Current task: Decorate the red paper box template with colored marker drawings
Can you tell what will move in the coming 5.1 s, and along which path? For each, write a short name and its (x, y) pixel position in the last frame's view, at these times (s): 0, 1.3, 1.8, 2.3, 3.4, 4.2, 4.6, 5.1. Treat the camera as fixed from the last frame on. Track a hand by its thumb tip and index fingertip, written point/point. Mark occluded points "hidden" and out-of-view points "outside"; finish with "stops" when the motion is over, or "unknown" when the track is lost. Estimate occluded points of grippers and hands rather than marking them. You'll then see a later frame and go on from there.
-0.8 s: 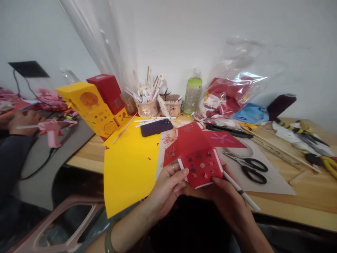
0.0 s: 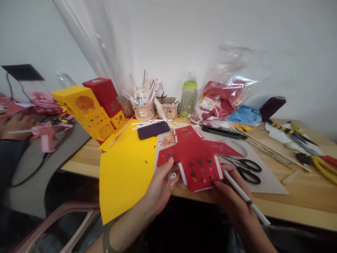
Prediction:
red paper box template: (195, 153) (202, 146) (204, 146) (195, 151) (199, 133) (186, 157) stops
white marker pen: (246, 198) (297, 184) (297, 170) (281, 165) (283, 138) (196, 137) (225, 118) (211, 137)
small white marker cap: (173, 176) hidden hidden hidden hidden hidden hidden (173, 139)
left hand: (175, 158)/(181, 162) (172, 151)/(169, 146) (162, 130)/(163, 144) (164, 145)/(169, 132) (182, 107)/(180, 107) (178, 137)/(176, 134) (173, 125)/(172, 127) (179, 125)/(181, 131)
right hand: (213, 177)/(218, 171) (246, 156)/(244, 150) (248, 147)/(248, 143) (235, 150)/(232, 145) (237, 130)/(228, 126) (185, 134)/(183, 131) (212, 110)/(203, 116) (198, 129)/(201, 140)

